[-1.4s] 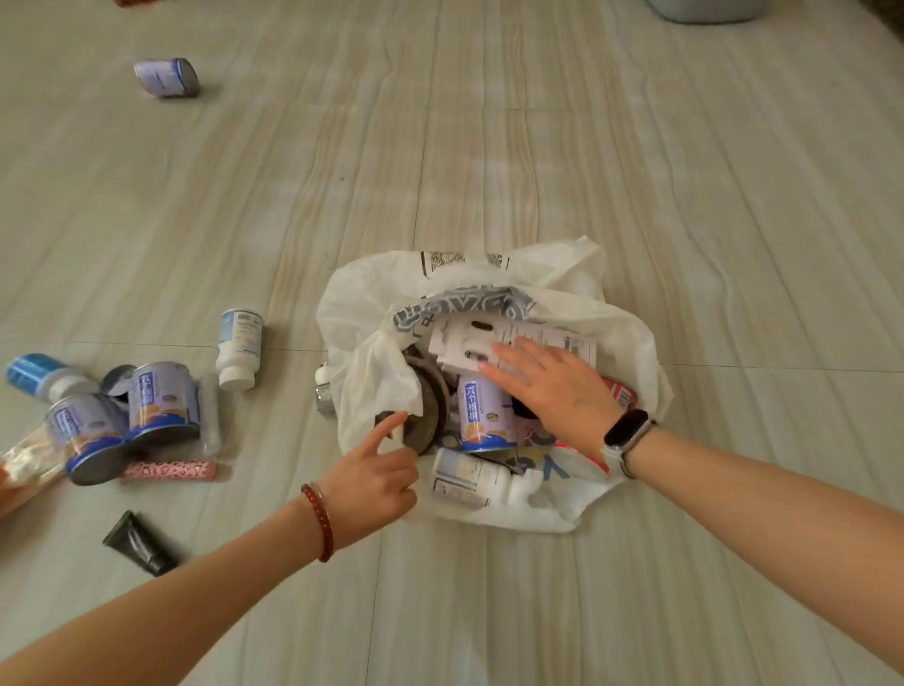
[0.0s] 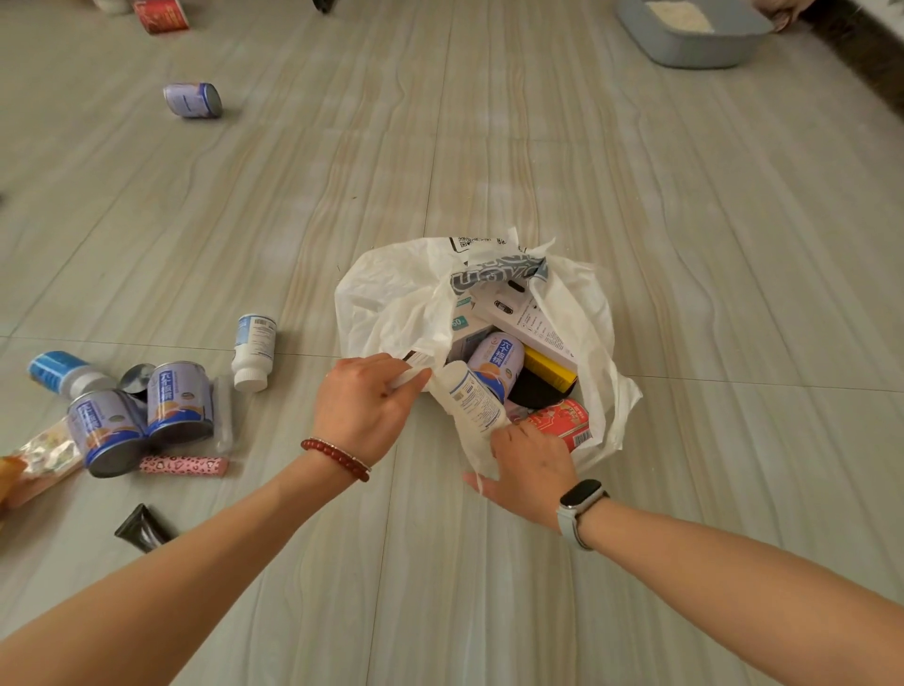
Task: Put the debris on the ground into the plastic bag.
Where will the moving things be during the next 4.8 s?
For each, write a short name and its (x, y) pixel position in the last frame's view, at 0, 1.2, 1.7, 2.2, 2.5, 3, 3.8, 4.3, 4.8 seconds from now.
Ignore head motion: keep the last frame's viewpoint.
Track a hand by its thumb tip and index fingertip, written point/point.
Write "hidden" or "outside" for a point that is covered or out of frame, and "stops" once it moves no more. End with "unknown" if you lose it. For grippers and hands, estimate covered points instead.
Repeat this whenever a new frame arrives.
white plastic bag: (483, 347) (478, 332) (472, 379) (472, 398) (474, 396) (472, 385) (464, 383) stops
red can: (557, 424) (557, 424) (557, 424) (589, 439) (505, 430) (404, 397) (374, 439) (390, 430) (390, 430)
left hand: (427, 369)/(400, 397) (399, 358)/(381, 387) (372, 417)/(353, 431) (431, 485)/(425, 482) (419, 458)/(412, 460) (375, 422)/(365, 430) (333, 483)/(335, 477) (98, 679)/(18, 680) (90, 669)/(38, 655)
right hand: (461, 462)/(491, 437) (569, 346)/(540, 338) (561, 457)/(552, 433) (597, 456)/(604, 398) (501, 455)/(514, 392) (456, 410)/(448, 382) (392, 442)/(377, 431) (175, 542)/(185, 523) (149, 532)/(167, 511)

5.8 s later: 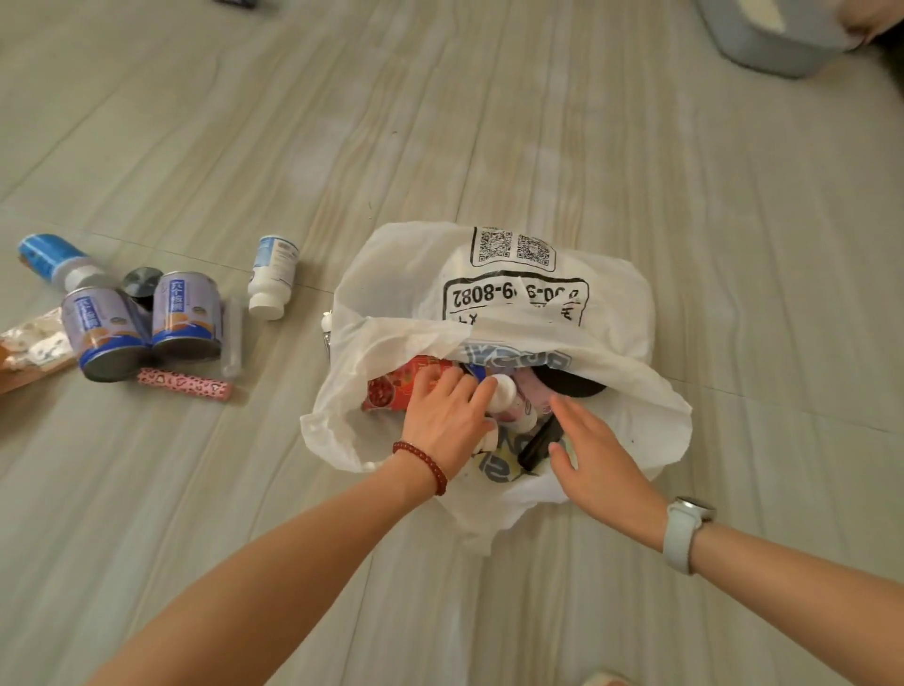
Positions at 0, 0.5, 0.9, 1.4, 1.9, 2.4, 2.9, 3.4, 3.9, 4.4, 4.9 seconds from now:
pink leopard-print tube: (185, 383) (185, 383) (157, 380) (174, 424) (479, 384) (543, 383) stops
brown striped roll: outside outside outside outside (345, 380) (559, 409) (578, 384) stops
slim white stick: outside outside outside outside (365, 394) (562, 456) (565, 460) stops
purple drink can: (186, 314) (186, 314) (186, 314) (186, 314) (186, 314) (186, 314) (186, 314) (186, 314) (186, 314) (205, 326) (288, 370)
small clear bottle with white cap: (328, 327) (328, 327) (328, 327) (328, 327) (328, 327) hidden hidden hidden hidden (310, 346) (460, 384)
left hand: (479, 431)/(480, 392) (100, 494)/(89, 472) outside outside (383, 426)/(364, 384) (550, 466)/(575, 424) (516, 455)/(561, 427) (374, 361)/(342, 311) (220, 330)/(172, 289) (225, 351)/(197, 300) (323, 398)/(295, 329)
right hand: (547, 438)/(548, 387) (263, 419)/(246, 399) (178, 405)/(171, 374) (168, 436)/(168, 418) (476, 407)/(462, 389) (621, 426)/(630, 395) (694, 391)/(678, 401) (570, 360)/(577, 295) (304, 351)/(291, 334) (316, 355)/(302, 345) (448, 396)/(425, 339)

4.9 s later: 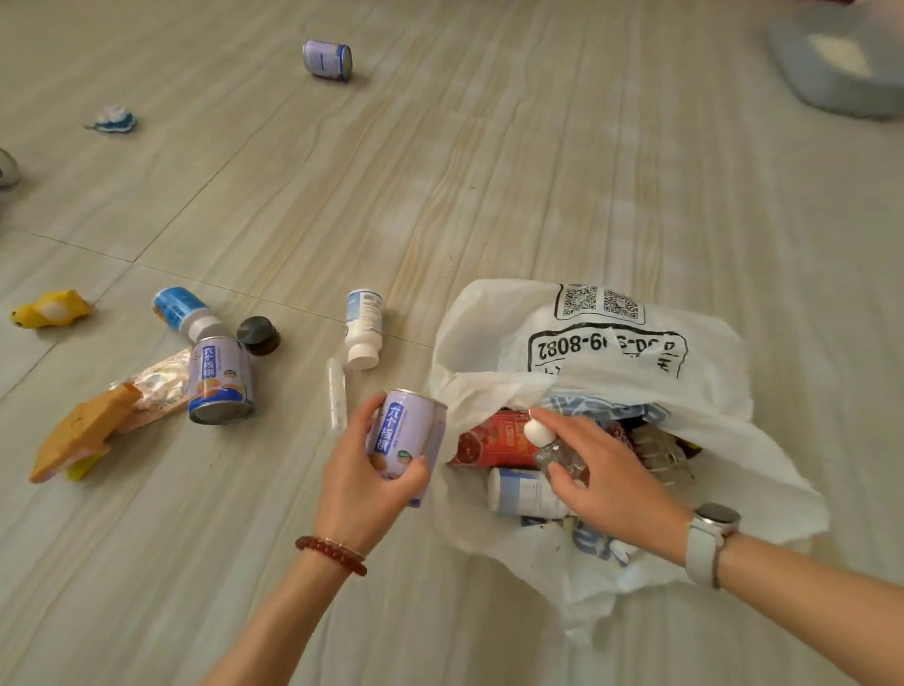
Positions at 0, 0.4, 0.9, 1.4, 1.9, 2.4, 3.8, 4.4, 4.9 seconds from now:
white plastic bag: (614, 424) (614, 424) (582, 440) (583, 441) (564, 448) (591, 420) (573, 420) (578, 410) (578, 410)
purple drink can: (407, 438) (575, 501) (646, 483) (614, 475) stops
small clear bottle with white cap: (555, 450) (641, 447) (641, 447) (641, 447) (641, 447) hidden hidden hidden hidden
purple drink can: (220, 379) (220, 379) (220, 379) (220, 379) (220, 379) (220, 379) (220, 379) (213, 371) (258, 372)
left hand: (426, 461)/(401, 390) (592, 539)/(587, 448) (632, 532)/(677, 459) (605, 463)/(612, 401) (463, 452)/(440, 447) (472, 361)/(480, 388) (453, 361)/(454, 387) (241, 376)/(188, 354) (268, 380)/(219, 353)
right hand: (543, 461)/(521, 402) (675, 455)/(664, 419) (734, 381)/(732, 382) (730, 377)/(728, 363) (737, 516)/(750, 491) (794, 417)/(772, 424) (708, 329)/(707, 300) (340, 327)/(348, 313) (342, 344)/(371, 312)

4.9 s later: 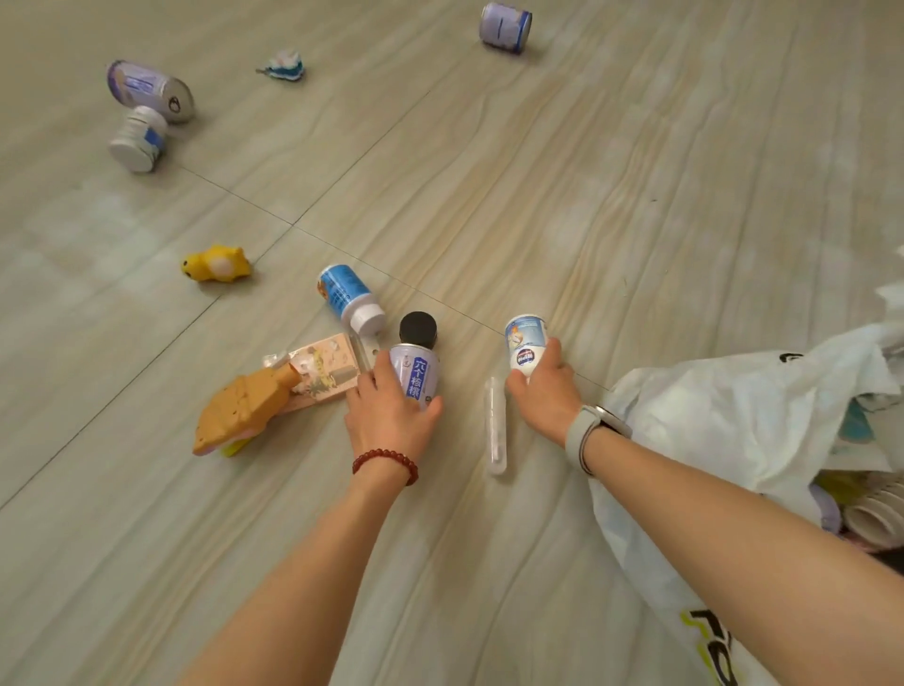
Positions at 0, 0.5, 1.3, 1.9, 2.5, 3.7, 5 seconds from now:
purple drink can: (412, 375) (575, 405) (872, 488) (869, 451) stops
white bottle with light blue label: (527, 347) (777, 270) outside (902, 487) (852, 512) stops
clear plastic tube: (496, 424) (496, 424) (496, 424) (496, 424) (493, 410) outside hidden
orange toy: (244, 409) (244, 409) (244, 409) (244, 409) (249, 400) outside hidden
left hand: (432, 392)/(384, 350) (640, 432)/(599, 343) (881, 518)/(890, 441) (816, 472)/(827, 438) (304, 408)/(265, 357) outside (342, 381)/(295, 343)
right hand: (517, 369)/(549, 336) (817, 327)/(845, 251) outside outside (478, 431)/(508, 400) outside (406, 354)/(392, 304)

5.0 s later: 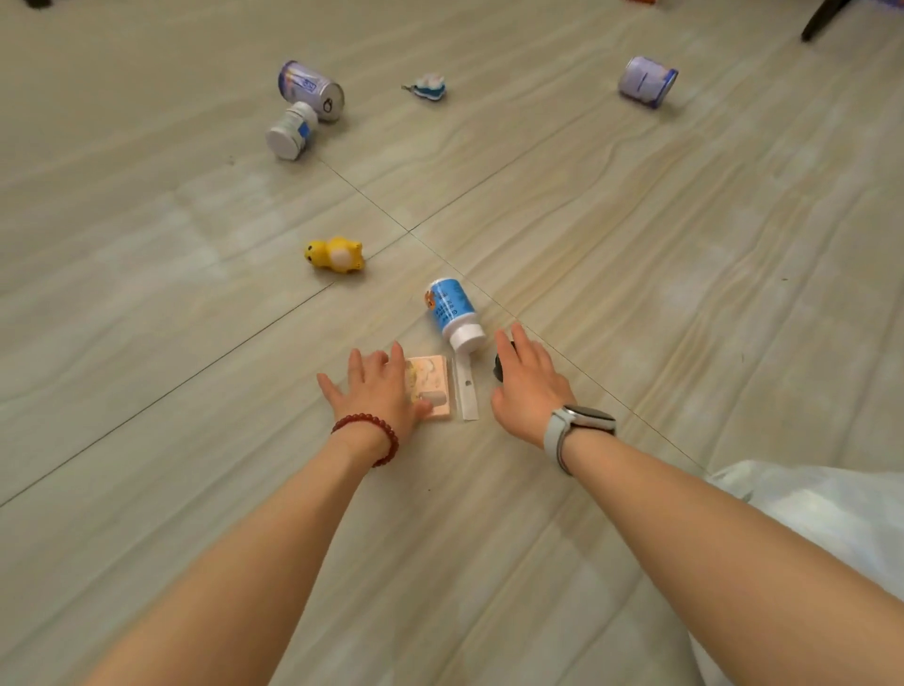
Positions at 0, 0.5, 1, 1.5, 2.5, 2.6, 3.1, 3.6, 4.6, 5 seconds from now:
flat pink packet: (424, 386) (449, 456) outside outside stops
small black jar: (503, 366) (564, 475) outside hidden hidden hidden hidden outside hidden hidden
bright blue bottle with white cap: (453, 313) (453, 313) (453, 313) (453, 313) (453, 313) (452, 310) (547, 408) outside hidden hidden
left hand: (430, 394)/(392, 345) (421, 467)/(415, 455) outside outside (463, 509)/(411, 441) (465, 508)/(412, 442) (472, 511)/(418, 445) (870, 638)/(818, 574) unknown
right hand: (504, 382)/(499, 329) (553, 482)/(551, 435) outside outside (455, 356)/(488, 342) (445, 340)/(479, 331) (568, 407)/(581, 372) outside unknown

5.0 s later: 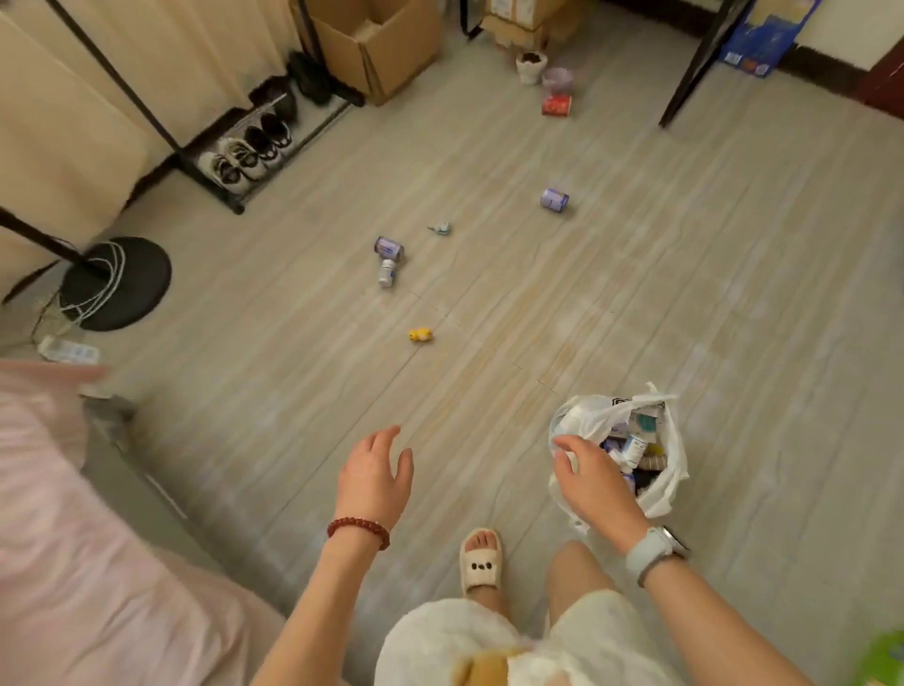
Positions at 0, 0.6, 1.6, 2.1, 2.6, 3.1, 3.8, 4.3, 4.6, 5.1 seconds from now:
purple drink can: (388, 249) (388, 249) (388, 249) (396, 257) (382, 214) (391, 114) (558, 323) (633, 411) (626, 440) (638, 441)
white pill bottle with printed label: (387, 273) (387, 273) (387, 273) (389, 270) (398, 238) (410, 168) (552, 420) (640, 463) (627, 474) (653, 472)
left hand: (404, 446)/(396, 423) (340, 305)/(335, 303) (337, 166)/(343, 168) (388, 258)/(402, 245) (382, 217)/(386, 207) (391, 120)/(398, 104) (560, 334)/(580, 313) (648, 419)/(641, 410) (633, 447)/(631, 434) (638, 449)/(644, 432)
right hand: (558, 451)/(552, 435) (478, 290)/(478, 299) (379, 205)/(385, 211) (383, 269)/(397, 273) (393, 231)/(407, 239) (409, 159)/(420, 166) (563, 401)/(569, 427) (645, 460)/(636, 457) (641, 470)/(629, 476) (633, 468)/(632, 470)

